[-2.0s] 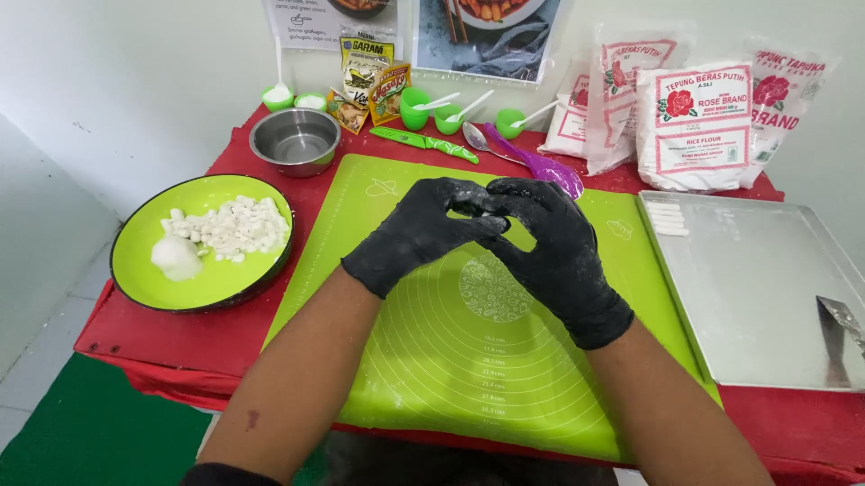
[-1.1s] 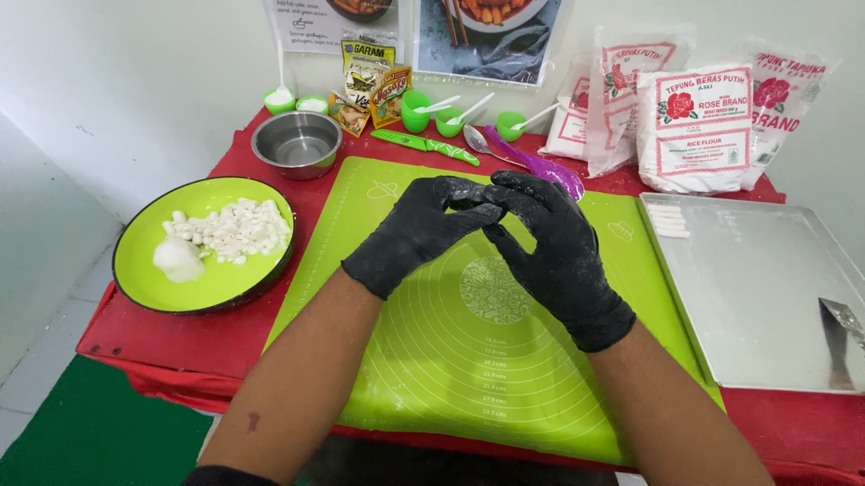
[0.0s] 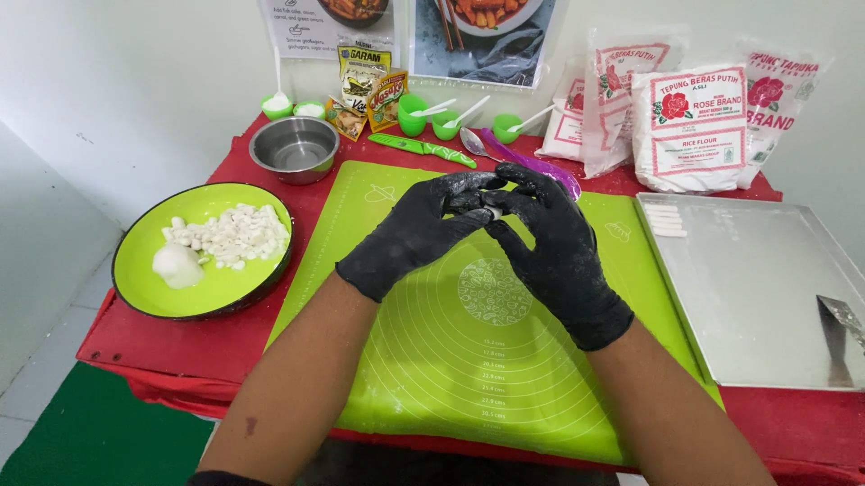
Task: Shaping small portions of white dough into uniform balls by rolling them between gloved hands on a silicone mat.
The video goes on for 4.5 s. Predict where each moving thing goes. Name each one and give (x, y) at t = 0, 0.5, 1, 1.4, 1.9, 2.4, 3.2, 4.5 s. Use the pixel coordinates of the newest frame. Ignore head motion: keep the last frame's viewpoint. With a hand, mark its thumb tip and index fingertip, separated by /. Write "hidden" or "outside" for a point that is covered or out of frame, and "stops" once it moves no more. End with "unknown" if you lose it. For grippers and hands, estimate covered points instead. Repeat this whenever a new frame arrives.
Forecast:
left hand: (496, 214)/(500, 185) (499, 224)/(502, 193) (498, 218)/(499, 191) (497, 232)/(497, 186) (497, 224)/(498, 185) (496, 219)/(497, 183) (501, 233)/(501, 191) (502, 236)/(503, 185)
right hand: (491, 218)/(488, 198) (484, 221)/(488, 207) (487, 219)/(482, 193) (481, 226)/(478, 206) (484, 220)/(482, 202) (484, 224)/(476, 194) (475, 229)/(471, 207) (477, 225)/(478, 211)

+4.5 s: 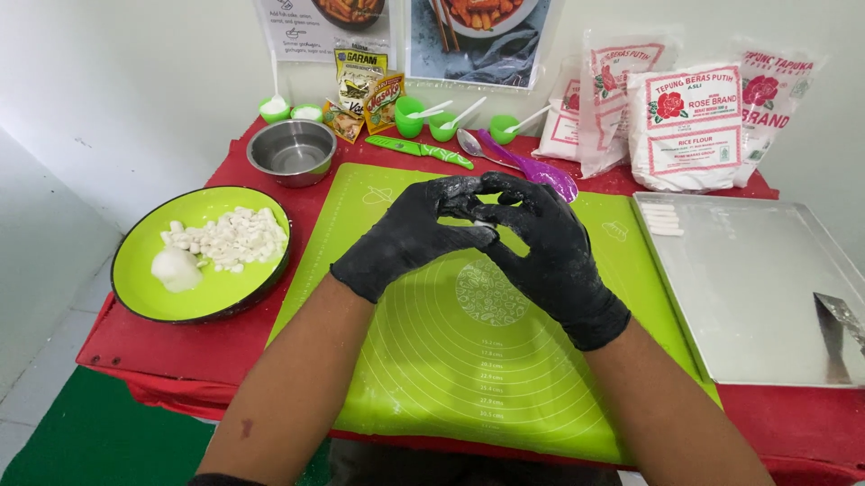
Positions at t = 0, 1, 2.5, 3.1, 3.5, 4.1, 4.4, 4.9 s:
left hand: (500, 237)/(500, 186) (497, 231)/(500, 185) (492, 214)/(495, 200) (497, 234)/(498, 182) (492, 228)/(497, 186) (501, 240)/(501, 182) (498, 229)/(499, 184) (496, 229)/(498, 185)
right hand: (474, 226)/(475, 212) (475, 225)/(481, 208) (477, 225)/(477, 215) (479, 223)/(479, 209) (475, 226)/(481, 212) (476, 230)/(472, 208) (481, 221)/(471, 202) (480, 221)/(477, 192)

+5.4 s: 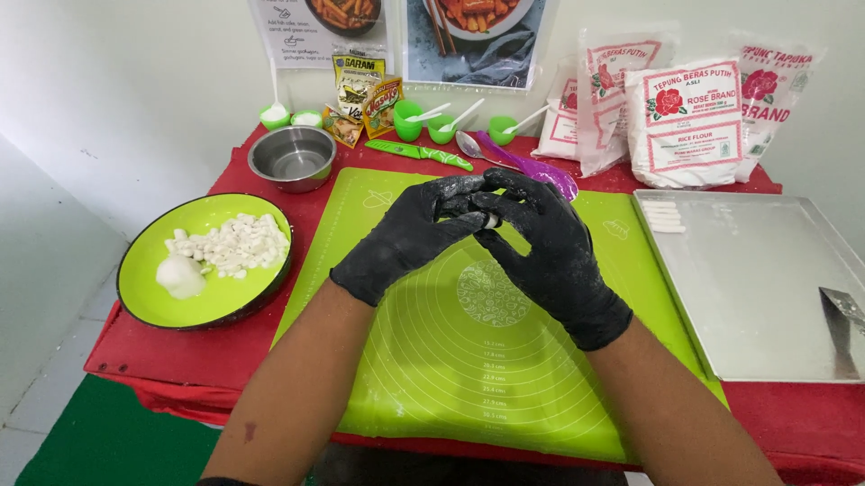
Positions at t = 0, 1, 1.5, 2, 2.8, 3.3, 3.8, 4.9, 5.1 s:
small piece of white dough: (491, 220) (494, 216) (487, 219) (488, 217) (490, 221) (492, 231) hidden (477, 237) (484, 231)
left hand: (490, 220)/(497, 186) (495, 220)/(497, 181) (500, 237)/(497, 175) (500, 227)/(496, 181) (499, 224)/(499, 184) (500, 237)/(501, 188) (497, 229)/(501, 183) (498, 257)/(501, 189) (500, 245)/(504, 188)
right hand: (476, 223)/(474, 199) (482, 218)/(482, 195) (478, 221)/(478, 199) (476, 222)/(477, 200) (477, 225)/(475, 206) (471, 229)/(471, 213) (477, 227)/(476, 214) (469, 239)/(470, 224) (473, 234)/(474, 220)

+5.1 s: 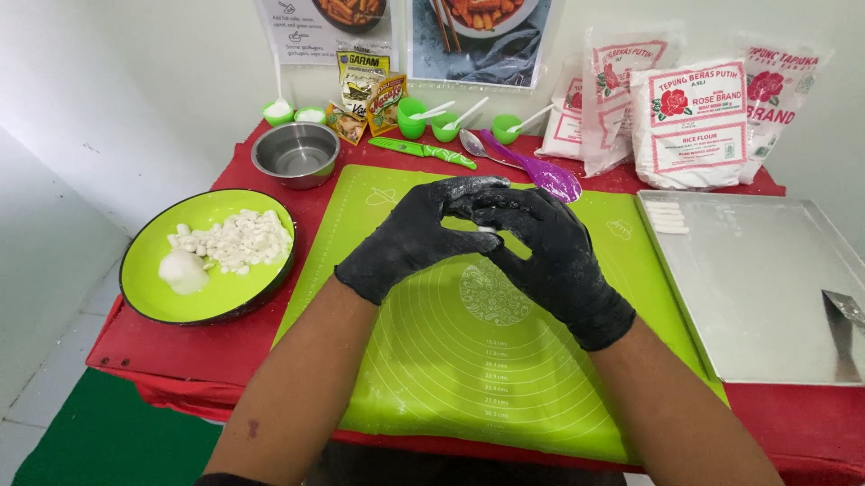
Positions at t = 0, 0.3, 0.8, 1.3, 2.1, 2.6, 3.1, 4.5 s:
small piece of white dough: (487, 229) (489, 222) (494, 231) (495, 222) hidden hidden (497, 220) (496, 282)
left hand: (502, 244)/(506, 187) (498, 228)/(501, 186) (500, 221)/(503, 190) (501, 222)/(501, 179) (499, 231)/(503, 186) (502, 236)/(506, 187) (482, 205)/(494, 193) (472, 239)/(470, 239)
right hand: (475, 233)/(476, 218) (475, 222)/(476, 205) (476, 233)/(485, 215) (474, 228)/(483, 205) (475, 226)/(478, 209) (476, 234)/(489, 216) (486, 228)/(487, 211) (521, 294)/(496, 283)

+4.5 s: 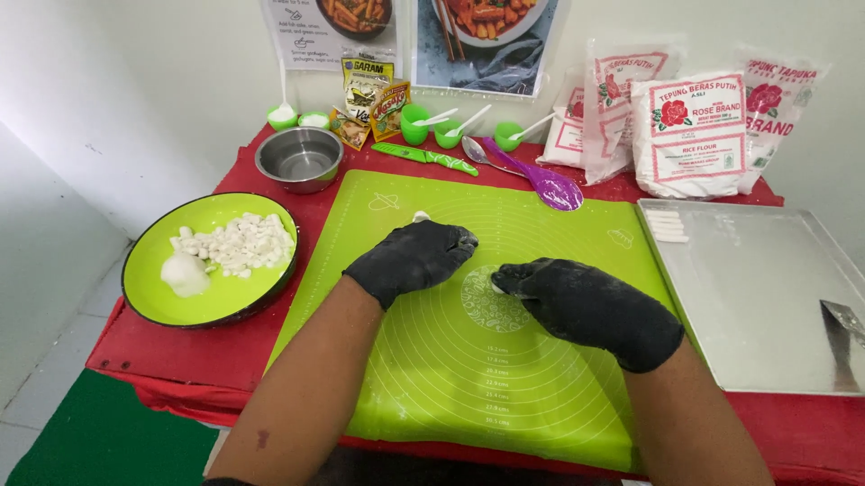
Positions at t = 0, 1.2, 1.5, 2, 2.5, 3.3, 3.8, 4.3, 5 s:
small piece of white dough: (497, 286) (513, 301) (499, 280) (523, 309) hidden hidden (528, 321) (500, 279) (500, 279)
left hand: (474, 243)/(471, 244) (468, 315)/(476, 244) (458, 326)/(479, 244) (455, 326)/(478, 244) (457, 327)/(477, 244) (458, 327)/(475, 245) (456, 328)/(474, 246) (466, 332)/(463, 268) (462, 326)/(467, 249)
right hand: (522, 299)/(497, 287) (530, 349)/(514, 296) (489, 318)/(486, 254) (539, 392)/(529, 311) (496, 351)/(497, 273) (495, 348)/(493, 272) (542, 416)/(532, 325) (482, 315)/(486, 242) (492, 309)/(487, 260)

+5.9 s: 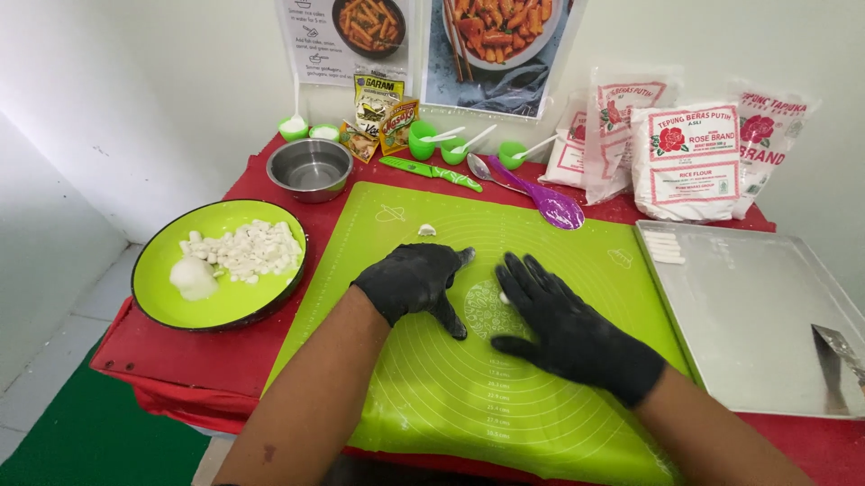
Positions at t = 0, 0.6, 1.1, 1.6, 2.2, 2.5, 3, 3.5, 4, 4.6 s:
small piece of white dough: (504, 297) (509, 305) (520, 322) (513, 312) (505, 301) (523, 327) (512, 311) (495, 288) (532, 335) (503, 293)
left hand: (469, 337)/(469, 256) (459, 337)/(473, 257) (458, 341)/(471, 253) (471, 324)/(471, 259) (461, 343)/(458, 281) (460, 341)/(473, 252) stops
right hand: (496, 348)/(497, 272) (502, 361)/(498, 286) (524, 398)/(520, 317) (466, 308)/(472, 247) (493, 349)/(492, 277) (536, 407)/(529, 326) (504, 370)/(507, 289) (473, 309)/(476, 247) (545, 420)/(534, 335) (487, 329)/(493, 258)

